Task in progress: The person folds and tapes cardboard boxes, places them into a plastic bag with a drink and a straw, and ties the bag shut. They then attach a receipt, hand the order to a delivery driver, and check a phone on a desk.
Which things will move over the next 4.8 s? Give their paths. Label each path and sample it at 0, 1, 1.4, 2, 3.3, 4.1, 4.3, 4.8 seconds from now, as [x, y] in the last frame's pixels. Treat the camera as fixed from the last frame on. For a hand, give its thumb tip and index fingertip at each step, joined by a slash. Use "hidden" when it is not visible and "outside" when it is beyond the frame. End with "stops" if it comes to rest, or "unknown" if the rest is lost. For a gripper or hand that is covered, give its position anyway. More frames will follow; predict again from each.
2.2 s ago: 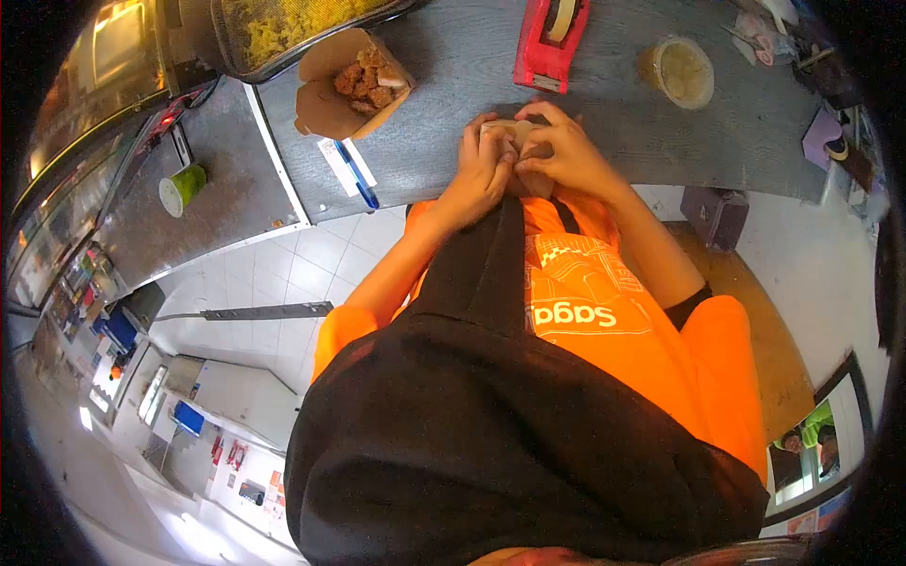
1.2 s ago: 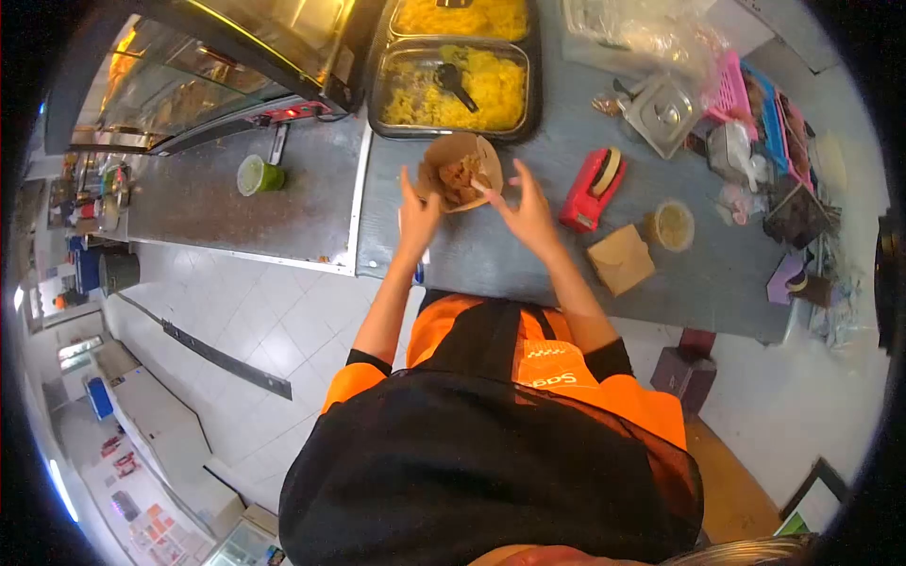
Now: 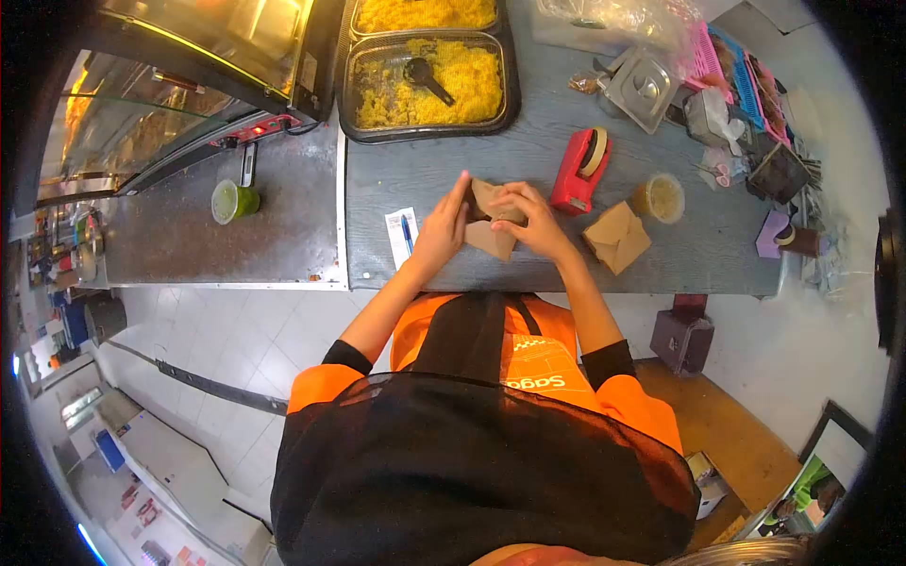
brown cardboard box of fried chicken: [493, 219] [506, 241] [510, 242] [512, 243] [510, 246] [507, 267] stops
left hand: [474, 214]/[465, 174] [502, 249]/[494, 204] [505, 251]/[496, 204] [516, 250]/[504, 210] [502, 230]/[501, 213] [496, 234]/[493, 241] [500, 236]/[494, 242] [503, 241]/[498, 247]
right hand: [497, 220]/[501, 209] [508, 234]/[514, 233] [510, 235]/[515, 230] [539, 186]/[539, 181] [510, 233]/[518, 231] [507, 258]/[516, 254] [509, 251]/[517, 250] [518, 245]/[517, 242]

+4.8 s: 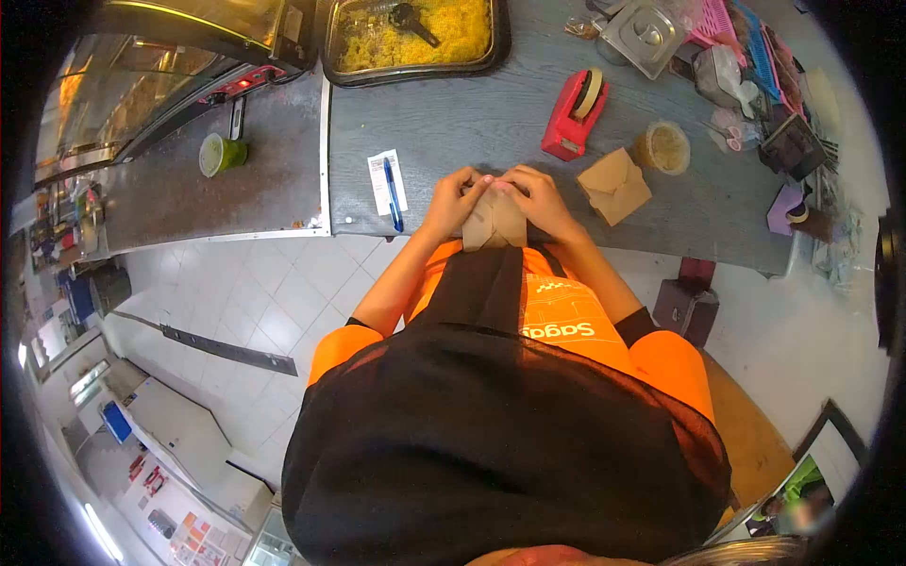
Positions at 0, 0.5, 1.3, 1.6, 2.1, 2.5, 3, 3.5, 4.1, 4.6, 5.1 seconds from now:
brown cardboard box of fried chicken: [494, 215] [493, 216] [492, 218] [492, 218] [472, 193] stops
white paper receipt: [386, 183] [386, 183] [386, 183] [386, 183] [386, 183] [398, 176] [396, 170] [408, 166] [472, 188] [465, 188] [467, 197]
blue pen: [392, 194] [392, 194] [392, 194] [392, 194] [392, 194] [398, 177] [429, 190] stops
left hand: [487, 182]/[483, 189] [491, 183]/[488, 188] [490, 189]/[490, 182] [493, 193]/[490, 184] [374, 184]/[355, 179] [402, 179]/[381, 165] [415, 188]/[388, 169] [429, 193]/[414, 154] [485, 218]/[469, 171] [470, 219]/[449, 173] [234, 443]/[218, 448]
right hand: [502, 186]/[501, 182] [499, 185]/[503, 185] [574, 190]/[583, 180] [516, 189]/[516, 176] [573, 139]/[577, 138] [569, 159]/[556, 158] [577, 146]/[593, 134] [539, 171]/[555, 162] [494, 177]/[497, 150] [449, 200]/[449, 190] [362, 160]/[347, 125]

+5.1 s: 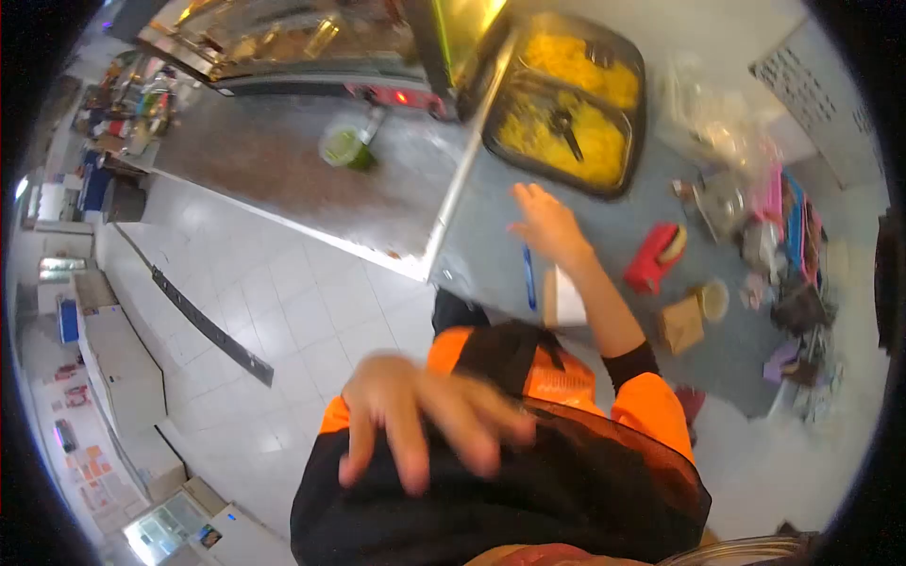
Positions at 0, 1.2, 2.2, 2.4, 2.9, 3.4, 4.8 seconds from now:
brown cardboard box of fried chicken: [565, 297] [565, 297] [724, 363] [729, 356] [722, 332] stops
white paper receipt: [569, 297] [569, 297] [729, 373] [734, 362] [726, 333] stops
plastic cup of green drink: [347, 149] [672, 374] [768, 315] stops
large clear plastic bag: hidden hidden hidden hidden [818, 412] [833, 437] [794, 400]
left hand: [378, 454]/[420, 458] [565, 305]/[572, 217] [725, 385]/[758, 336] [730, 375]/[760, 331] [788, 364]/[808, 342] [808, 427]/[812, 415] [754, 358]/[757, 347]
right hand: [512, 233]/[515, 198] [712, 422]/[724, 392] [783, 327]/[801, 327] [775, 381]/[782, 379] [813, 409]/[817, 407] [818, 436]/[820, 434] [791, 395]/[789, 394]

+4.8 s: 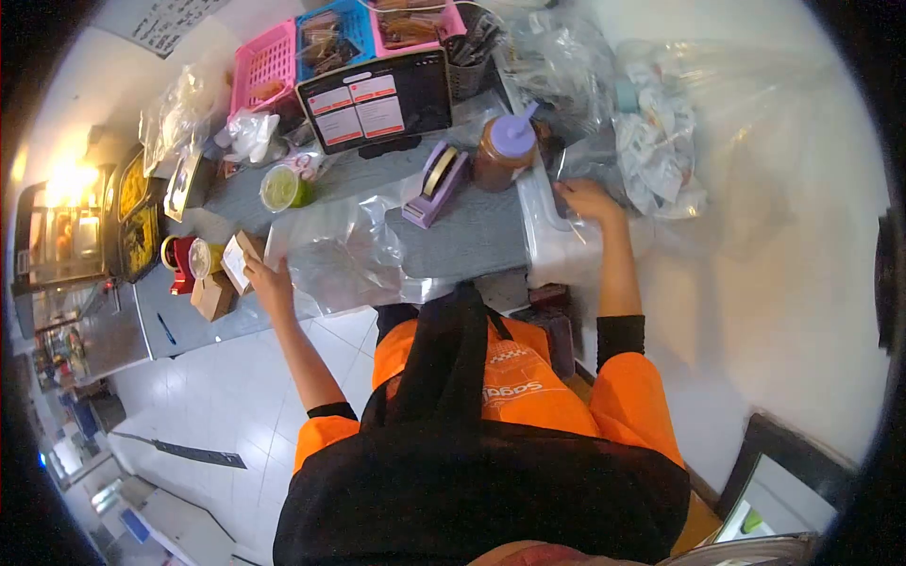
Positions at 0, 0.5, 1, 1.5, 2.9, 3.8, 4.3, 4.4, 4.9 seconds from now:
crumpled clear plastic packaging: [558, 71] [558, 71] [558, 71] [571, 45] [576, 53] [558, 60] stops
pack of small plastic bags: hidden hidden hidden hidden hidden [558, 106] [612, 125] [634, 130] [670, 146]
left hand: [278, 253]/[249, 250] [368, 257]/[332, 241] [351, 230]/[331, 222] [402, 108]/[397, 89] [567, 28]/[565, 20] [545, 89]/[552, 72] [535, 104]/[540, 94] [558, 88]/[556, 67] [643, 169]/[632, 166]
right hand: [563, 193]/[563, 192] [636, 194]/[649, 179] [589, 129]/[612, 106] [595, 40]/[600, 26] [555, 101]/[561, 102] [590, 113]/[584, 98] [621, 116]/[630, 112] [635, 111]/[645, 111] [763, 128]/[755, 113]

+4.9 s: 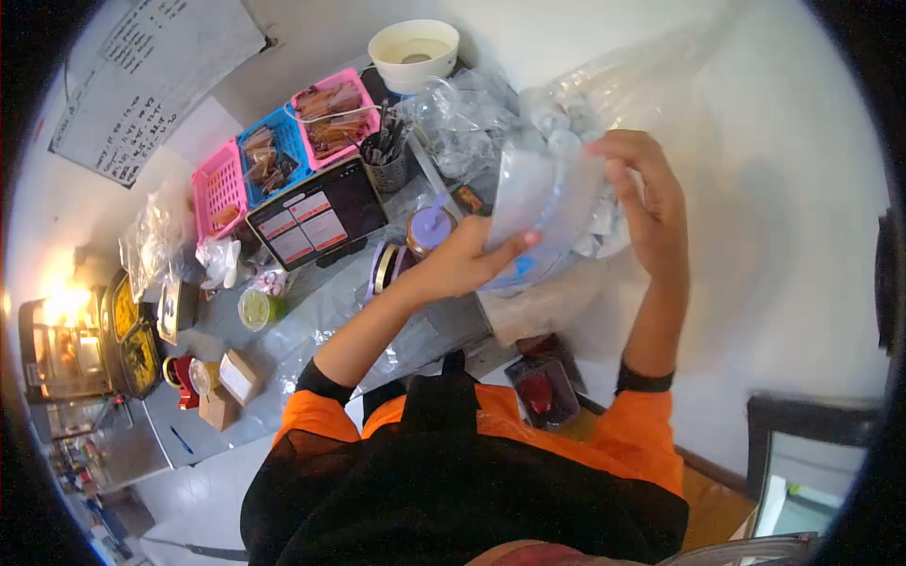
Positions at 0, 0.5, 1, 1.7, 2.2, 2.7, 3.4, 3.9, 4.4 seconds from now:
pack of small plastic bags: [541, 212] [530, 310] [515, 335] [520, 206] [505, 197] [505, 197] [505, 197] hidden hidden
small clear plastic bag: hidden hidden [575, 324] [753, 425] [694, 411] [622, 358] [449, 403] [286, 469] [226, 456]
left hand: [531, 237]/[528, 233] [518, 328]/[513, 316] [511, 358]/[515, 338] [517, 219]/[523, 208] [584, 270]/[584, 247] [518, 334]/[540, 322] [438, 386]/[446, 378] [269, 453]/[269, 457] [229, 463]/[221, 463]
right hand: [634, 149]/[627, 133] [572, 299]/[562, 280] [620, 288]/[622, 267] [807, 438]/[808, 429] [760, 380]/[758, 372] [751, 318]/[744, 309] [433, 402]/[454, 380] [279, 459]/[287, 455] [233, 447]/[224, 444]

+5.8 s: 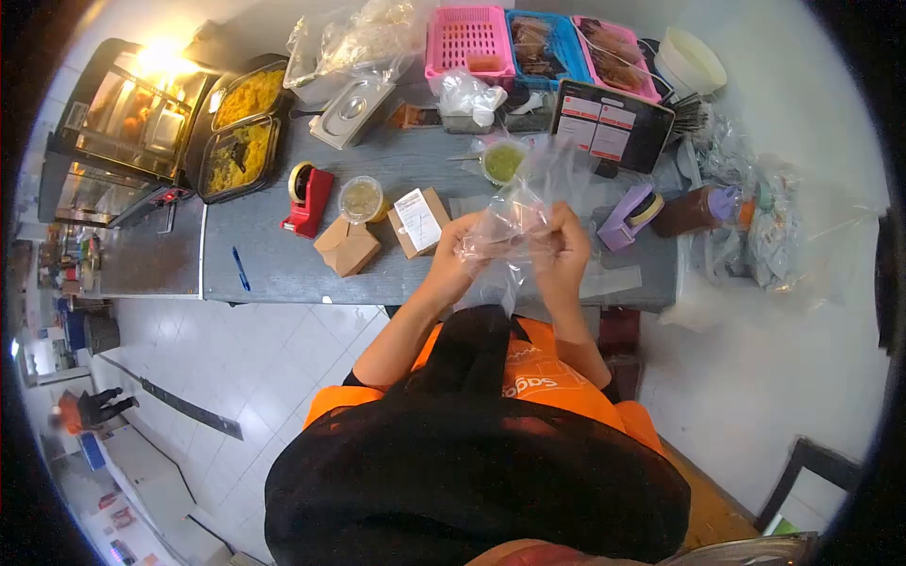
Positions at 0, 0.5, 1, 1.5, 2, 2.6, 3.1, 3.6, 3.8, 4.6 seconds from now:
plastic cup of yellow drink: [364, 200] [364, 200] [364, 200] [364, 200] [364, 200] [364, 200] [381, 170] [549, 209] [572, 229] [512, 242]
small clear plastic bag: [524, 212] [537, 214] [534, 231] [529, 225] [501, 195] [374, 261] [379, 243] [532, 210] [558, 219] [497, 239]
left hand: [506, 239]/[509, 225] [521, 224]/[520, 214] [524, 240]/[519, 227] [503, 215]/[493, 212] [444, 185]/[431, 182] [348, 260]/[337, 255] [359, 246]/[348, 240] [529, 251]/[527, 213] [507, 206]/[498, 189] [492, 244]/[475, 237]
right hand: [531, 227]/[537, 209] [551, 219]/[566, 229] [559, 226]/[575, 238] [558, 223]/[569, 226] [574, 183]/[581, 190] [392, 224]/[371, 186] [381, 191]/[363, 136] [537, 249]/[561, 191] [560, 269]/[595, 220] [507, 260]/[505, 212]

